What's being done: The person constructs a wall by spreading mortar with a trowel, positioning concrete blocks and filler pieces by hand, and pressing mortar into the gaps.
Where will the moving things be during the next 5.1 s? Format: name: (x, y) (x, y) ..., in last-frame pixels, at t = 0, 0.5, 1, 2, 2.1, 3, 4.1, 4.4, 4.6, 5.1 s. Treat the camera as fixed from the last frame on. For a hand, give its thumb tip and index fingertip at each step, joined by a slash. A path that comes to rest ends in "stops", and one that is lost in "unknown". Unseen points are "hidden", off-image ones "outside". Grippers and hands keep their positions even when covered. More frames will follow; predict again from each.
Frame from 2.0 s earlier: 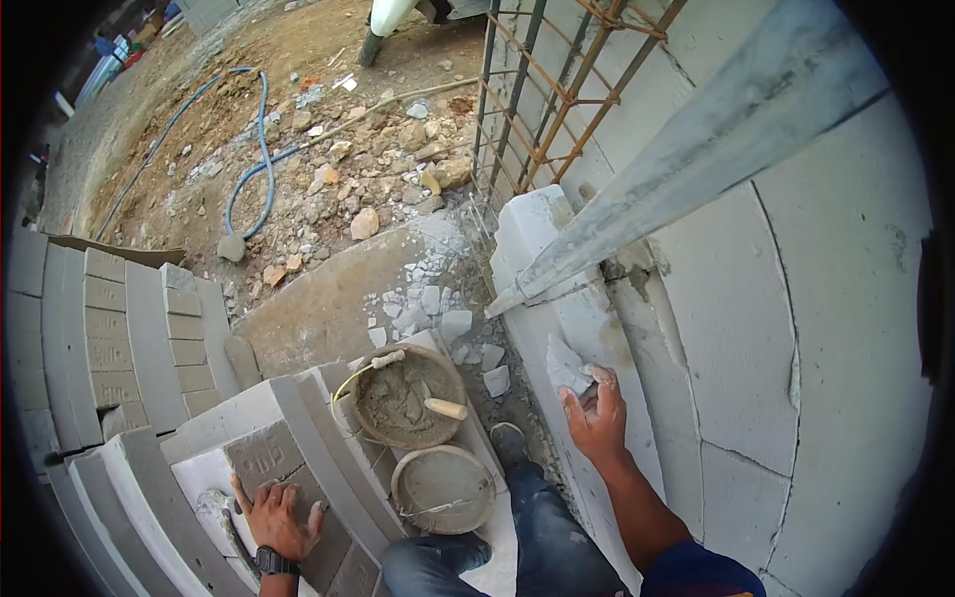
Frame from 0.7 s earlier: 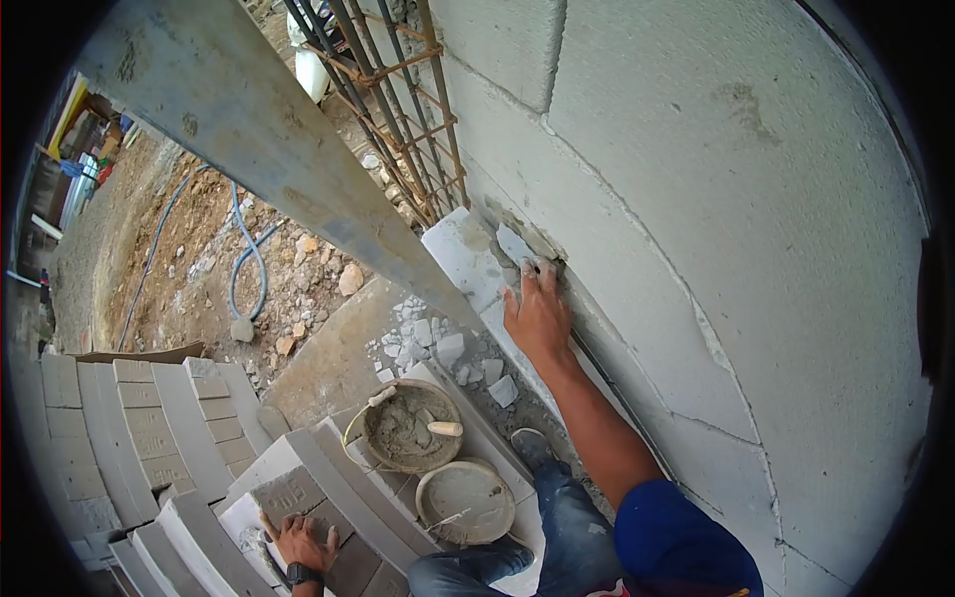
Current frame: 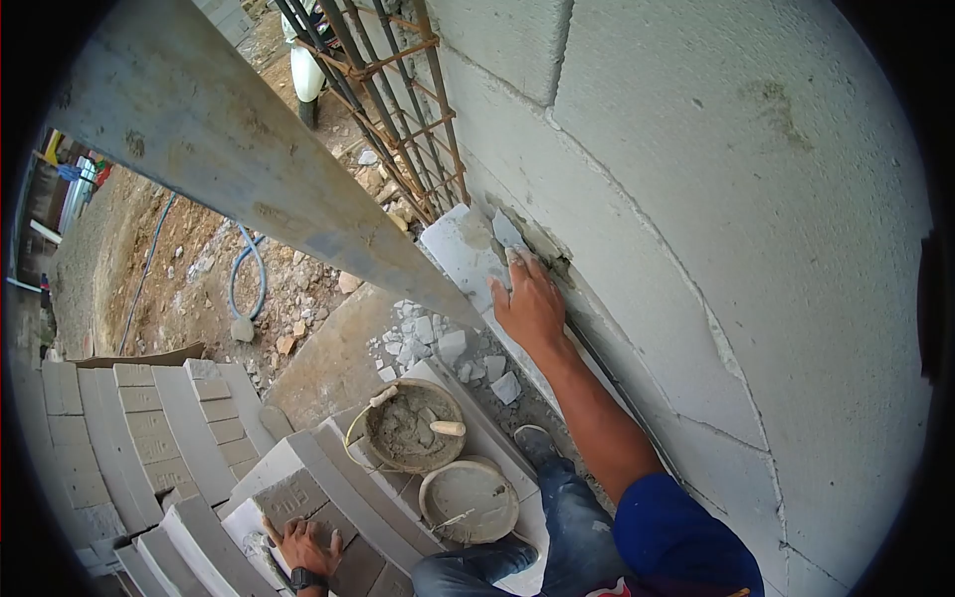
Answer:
pointed white block fragment: (509, 234) (502, 234) (491, 309) (469, 441) (454, 426) hidden hidden hidden hidden (510, 272)
right hand: (495, 283)/(515, 249) (481, 260)/(509, 233) (471, 241)/(509, 225) (462, 449)/(463, 434) (446, 436)/(448, 420) (416, 442)/(418, 429) (500, 225)/(486, 200) (497, 227)/(485, 210) (497, 236)/(485, 211) (538, 295)/(504, 216)

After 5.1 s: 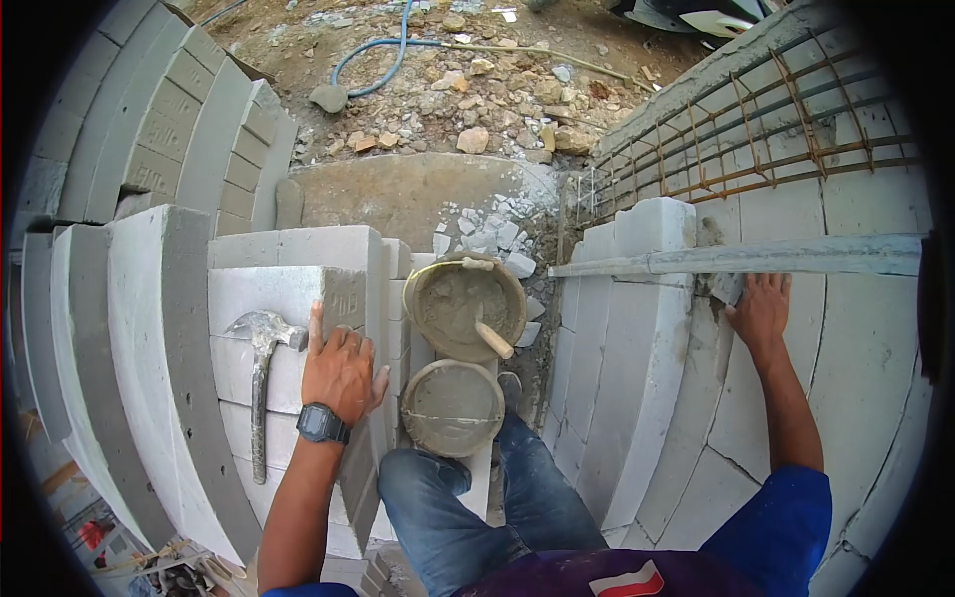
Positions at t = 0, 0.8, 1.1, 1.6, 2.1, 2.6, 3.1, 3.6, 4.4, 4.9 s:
pointed white block fragment: (727, 288) (542, 320) hidden hidden hidden hidden hidden hidden hidden hidden
oblong white block fragment: hidden hidden hidden (516, 239) (584, 303) (708, 331) (708, 329) (722, 282) (708, 282) hidden
right hand: (731, 315)/(754, 262) (543, 336)/(548, 313) unknown

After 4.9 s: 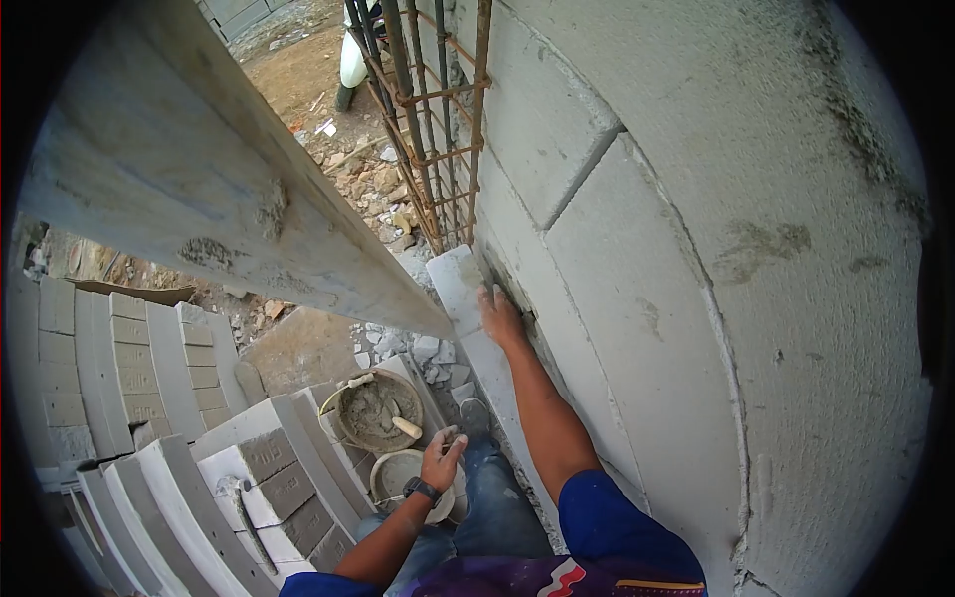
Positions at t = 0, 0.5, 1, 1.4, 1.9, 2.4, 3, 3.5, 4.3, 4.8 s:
wooden-handled trowel: (398, 421) (398, 421) (398, 421) (398, 421) (398, 421) (398, 421) (398, 421) (398, 421) (399, 420) (413, 391)
left hand: (462, 437)/(456, 429) (451, 437)/(448, 430) (452, 441)/(447, 436) (453, 444)/(448, 436) (456, 446)/(451, 437) (451, 448)/(444, 441) (452, 449)/(447, 442) (449, 451)/(444, 442) (369, 468)/(354, 463) (365, 437)/(357, 433)
right hand: (481, 290)/(498, 288) (477, 298)/(500, 298) (475, 273)/(492, 285) (479, 273)/(498, 278) (475, 275)/(500, 280) (472, 267)/(500, 274) (472, 265)/(501, 269) (473, 266)/(500, 272) (399, 440)/(405, 427) (403, 413)/(407, 410)

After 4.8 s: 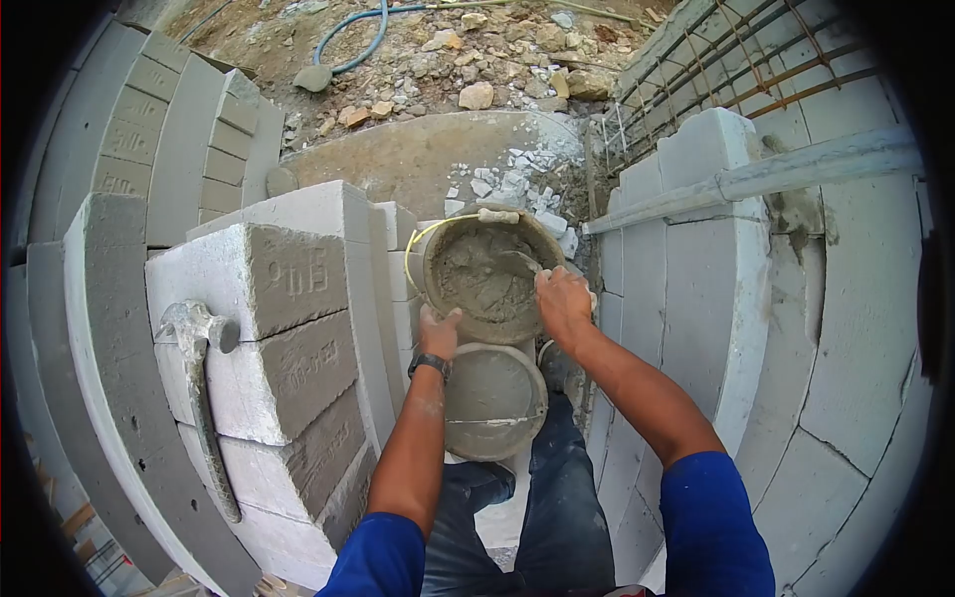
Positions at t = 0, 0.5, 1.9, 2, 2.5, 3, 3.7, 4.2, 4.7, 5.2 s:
wooden-handled trowel: (537, 270) (532, 314) (791, 343) (801, 317) (803, 262) (817, 248) (815, 246) (814, 254) (806, 273) (795, 252)
mortar bucket with yellow handle: (492, 275) (521, 271) (544, 290) stops
left hand: (458, 309)/(440, 298) (479, 314)/(463, 298) (630, 441)/(566, 397) (677, 452)/(616, 405) (697, 481)/(653, 439) (657, 495)/(608, 458) (689, 490)/(649, 454) (668, 496)/(637, 459) (649, 500)/(614, 464) (637, 508)/(600, 471)
right hand: (544, 292)/(547, 289) (549, 338)/(550, 318) (784, 390)/(781, 379) (796, 356)/(790, 354) (803, 291)/(795, 289) (822, 253)/(812, 258) (821, 246)/(814, 251) (819, 256)/(811, 261) (800, 317)/(805, 296) (783, 292)/(797, 270)

